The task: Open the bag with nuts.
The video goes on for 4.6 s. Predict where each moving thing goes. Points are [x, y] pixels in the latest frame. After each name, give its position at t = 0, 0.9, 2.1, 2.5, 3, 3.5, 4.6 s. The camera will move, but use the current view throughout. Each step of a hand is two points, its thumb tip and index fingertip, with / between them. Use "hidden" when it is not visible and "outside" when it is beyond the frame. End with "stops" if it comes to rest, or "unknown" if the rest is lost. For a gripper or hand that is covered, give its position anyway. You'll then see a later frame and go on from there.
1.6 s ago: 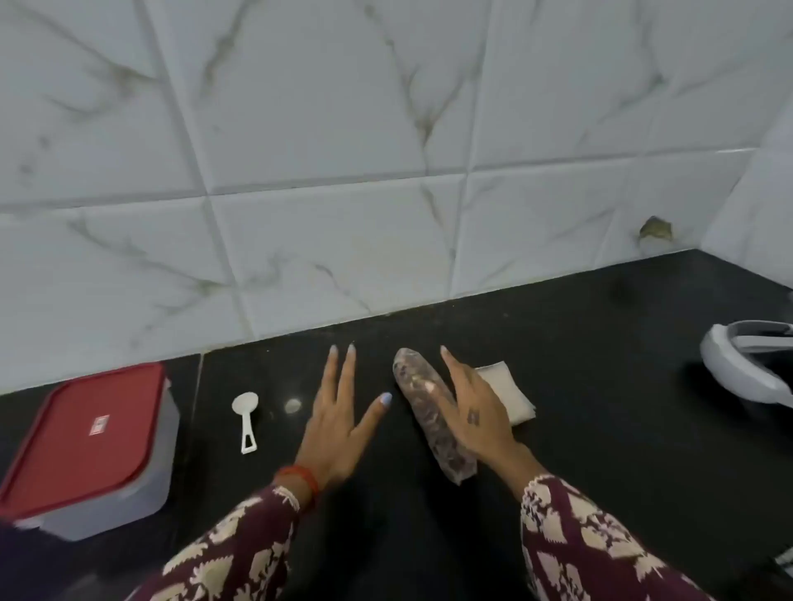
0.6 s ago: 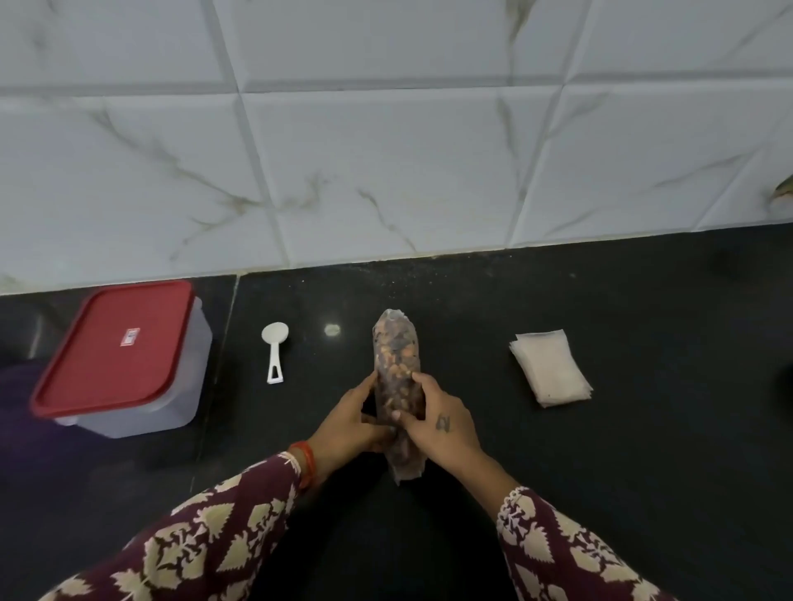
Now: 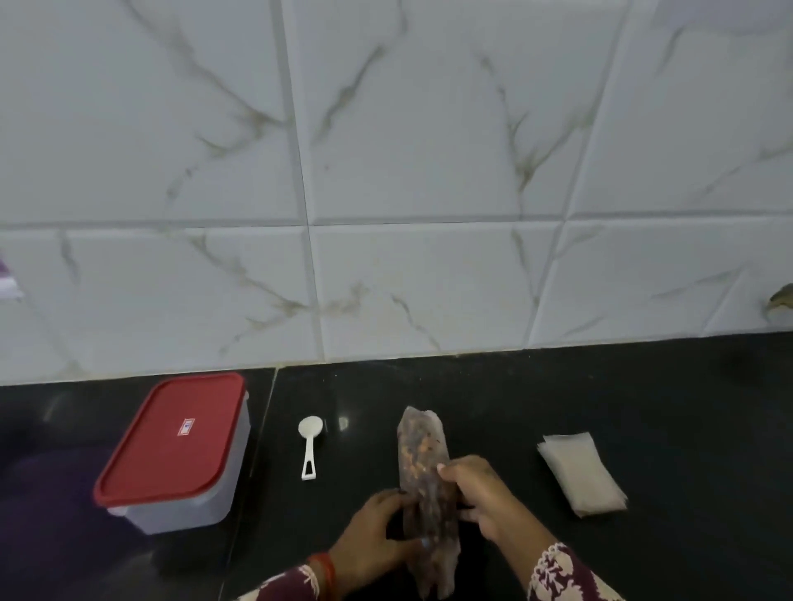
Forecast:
plastic bag of nuts: [428, 496] [401, 505] [383, 485] [382, 472] [390, 463] [390, 463] [383, 479]
left hand: [437, 538]/[434, 506] [410, 456]/[409, 439] [394, 420]/[389, 417] [373, 392]/[363, 387] [360, 383]/[366, 387] [367, 374]/[359, 377] [344, 457]/[354, 459]
right hand: [441, 470]/[437, 472] [417, 402]/[412, 436] [409, 402]/[401, 407] [427, 360]/[442, 369] [440, 376]/[432, 390] [421, 375]/[424, 379] [440, 446]/[422, 441]

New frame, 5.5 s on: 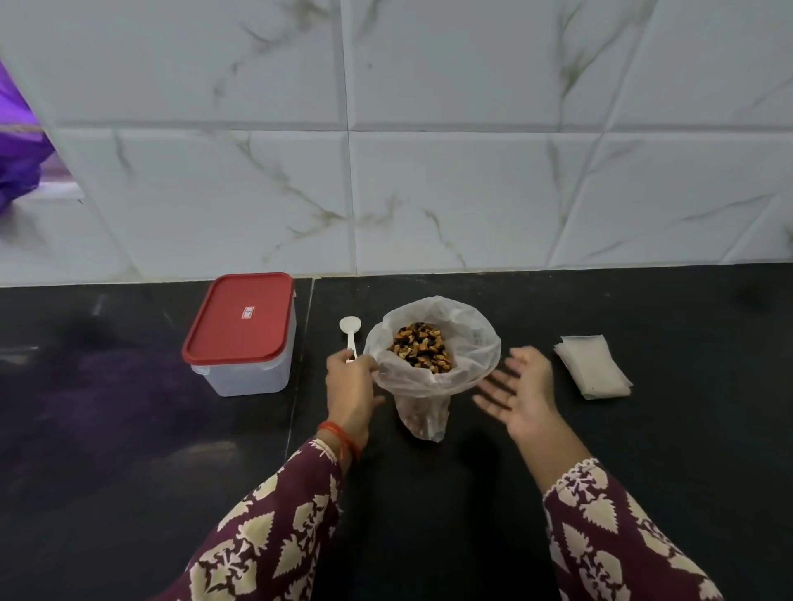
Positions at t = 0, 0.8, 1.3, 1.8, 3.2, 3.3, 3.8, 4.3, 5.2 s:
plastic bag of nuts: [429, 362] [433, 368] [431, 372] [428, 371] [429, 366] [434, 361] [434, 369] [433, 379] [434, 382]
left hand: [371, 362]/[358, 351] [418, 299]/[412, 300] [424, 289]/[405, 299] [410, 298]/[385, 308] [415, 392]/[421, 384] [415, 383]/[422, 368] [410, 373]/[412, 375] [396, 356]/[387, 353] [421, 323]/[430, 331]
right hand: [506, 349]/[491, 354] [448, 308]/[455, 315] [439, 299]/[443, 306] [467, 306]/[463, 332] [455, 393]/[448, 388] [464, 391]/[455, 374] [458, 383]/[452, 381] [471, 357]/[485, 359] [452, 333]/[443, 338]

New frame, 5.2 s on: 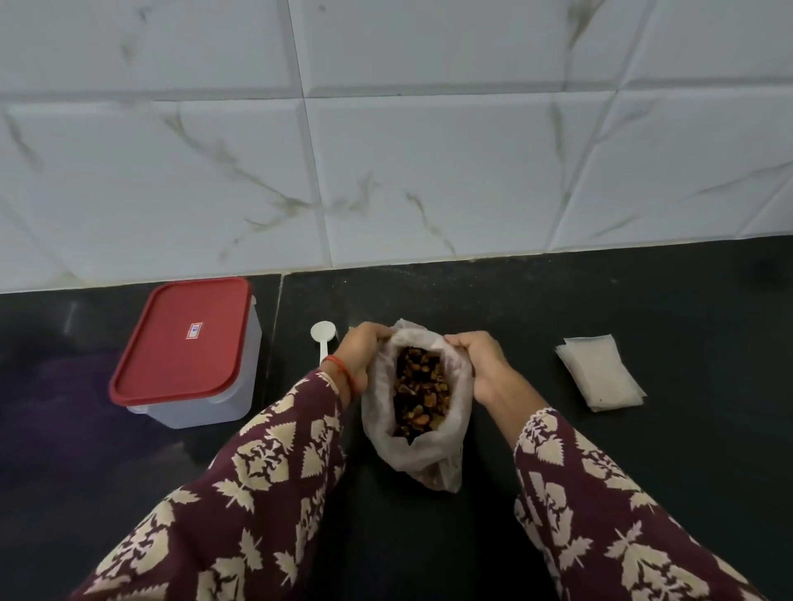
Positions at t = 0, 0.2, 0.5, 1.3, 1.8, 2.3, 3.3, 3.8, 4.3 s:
plastic bag of nuts: [419, 403] [418, 408] [421, 397] [420, 402] [421, 406] [423, 405] [422, 405] [425, 410] [428, 419]
left hand: [402, 334]/[413, 343] [398, 324]/[383, 333] [404, 325]/[410, 332] [374, 349]/[378, 385] [392, 415]/[391, 420] [399, 452]/[404, 429] [389, 402]/[401, 409] [389, 370]/[386, 382] [396, 353]/[384, 344]
right hand: [439, 343]/[429, 348] [436, 330]/[444, 346] [436, 329]/[428, 337] [456, 348]/[464, 377] [467, 405]/[462, 419] [461, 456]/[444, 439] [461, 398]/[450, 398] [450, 367]/[452, 386] [443, 351]/[449, 358]

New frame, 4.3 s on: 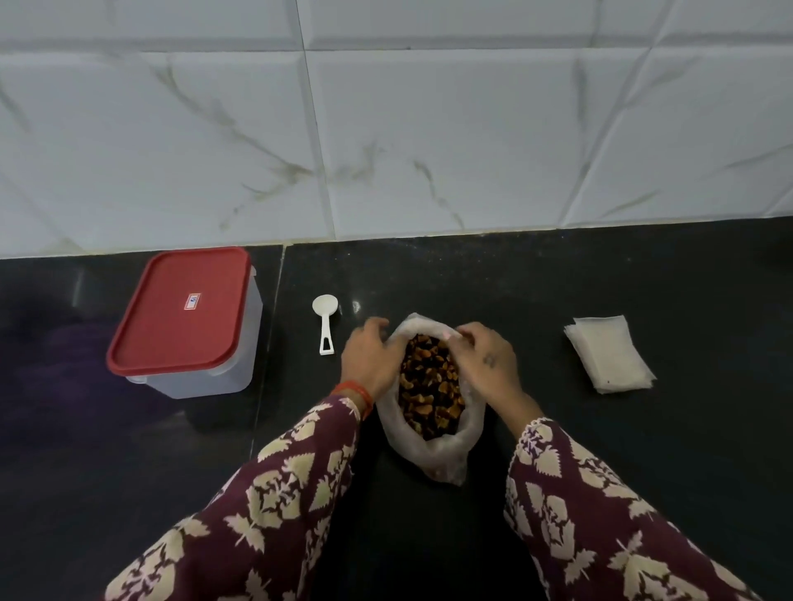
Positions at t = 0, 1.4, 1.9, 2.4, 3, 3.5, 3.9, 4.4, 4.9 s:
plastic bag of nuts: [430, 397] [431, 385] [431, 383] [431, 384] [431, 377] [433, 379] [433, 377] [438, 376] [438, 387]
left hand: [399, 329]/[387, 320] [398, 323]/[402, 342] [385, 368]/[393, 383] [409, 421]/[406, 429] [423, 434]/[418, 433] [409, 439]/[377, 405] [401, 409]/[412, 400] [394, 374]/[403, 375] [396, 343]/[402, 352]
right hand: [448, 328]/[454, 335] [462, 330]/[449, 341] [473, 371]/[463, 374] [447, 417]/[463, 405] [442, 439]/[452, 432] [482, 422]/[483, 417] [478, 411]/[466, 405] [478, 360]/[465, 371] [469, 331]/[461, 353]

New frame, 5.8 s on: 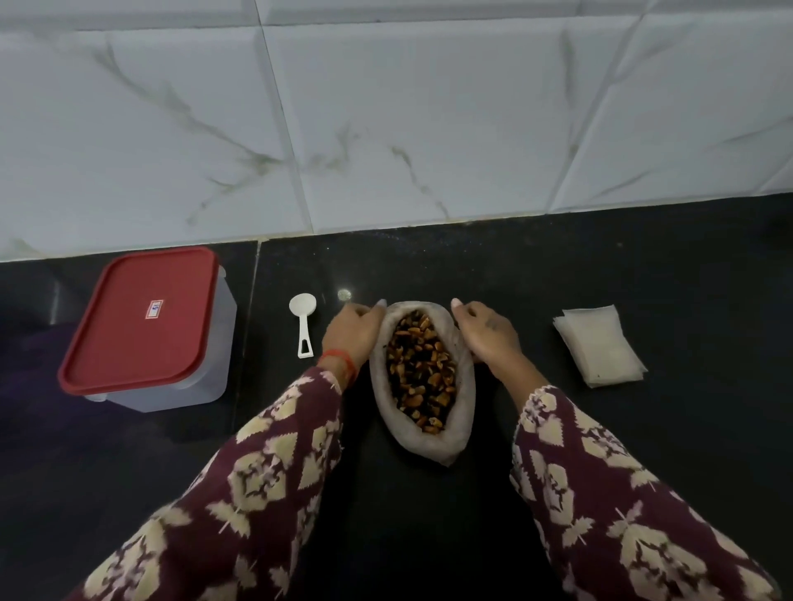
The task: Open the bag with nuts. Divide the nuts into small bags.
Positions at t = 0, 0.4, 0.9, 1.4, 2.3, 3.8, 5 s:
plastic bag of nuts: [423, 379] [425, 377] [499, 362] [517, 362] [515, 353] stops
white measuring spoon: [304, 322] [304, 322] [304, 322] [304, 322] [304, 322] [304, 322] [344, 345]
small clear zip bag: hidden hidden hidden hidden [612, 341] [404, 415] [413, 411]
left hand: [388, 297]/[385, 326] [363, 305]/[413, 351] [450, 287]/[497, 332] [477, 288]/[501, 311] [623, 285]/[579, 309] [388, 405]/[360, 361] [325, 296]/[351, 316]
right hand: [455, 295]/[455, 320] [488, 320]/[451, 348] [568, 305]/[524, 337] [586, 296]/[557, 322] [621, 346]/[627, 327] [410, 411]/[430, 396] [359, 362]/[360, 310]

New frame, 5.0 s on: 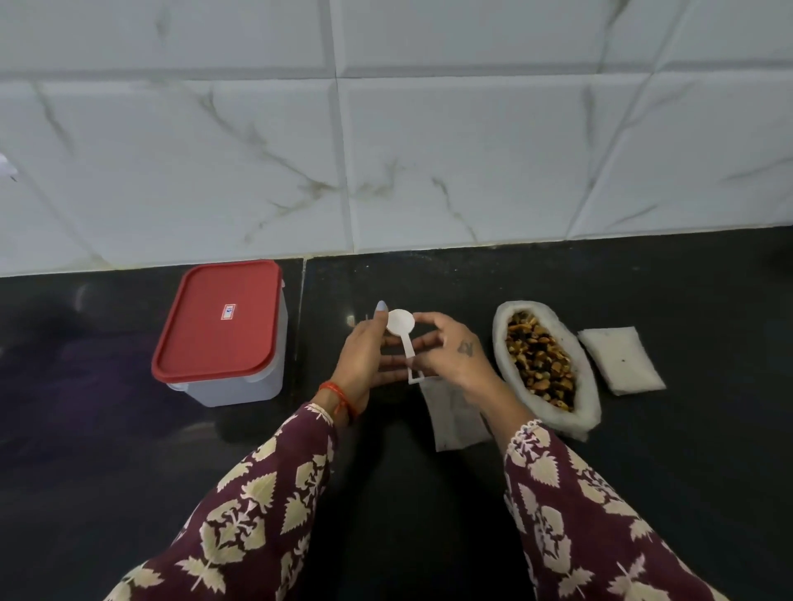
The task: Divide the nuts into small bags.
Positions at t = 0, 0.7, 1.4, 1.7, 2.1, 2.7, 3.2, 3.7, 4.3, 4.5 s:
white measuring spoon: [406, 342] [609, 406] [655, 434] [655, 434] [655, 434] [655, 434] [609, 404] [602, 348] [597, 355] [578, 350]
small clear zip bag: [454, 416] [454, 416] [454, 416] [458, 415] [483, 399] [512, 387] [510, 382] [510, 378] [515, 373] [519, 370]
left hand: [385, 302]/[402, 322] [561, 350]/[571, 378] [484, 392]/[425, 354] [488, 423]/[419, 378] [498, 401]/[439, 344] [537, 403]/[499, 337] [522, 401]/[500, 347] [525, 398]/[500, 348] [527, 394]/[499, 342] [528, 392]/[501, 340]
right hand: [409, 363]/[409, 317] [573, 414]/[573, 374] [469, 370]/[468, 338] [458, 387]/[451, 374] [479, 382]/[477, 389] [509, 373]/[493, 374] [557, 375]/[576, 386] [577, 348]/[581, 353] [575, 346]/[590, 361] [555, 350]/[560, 358]

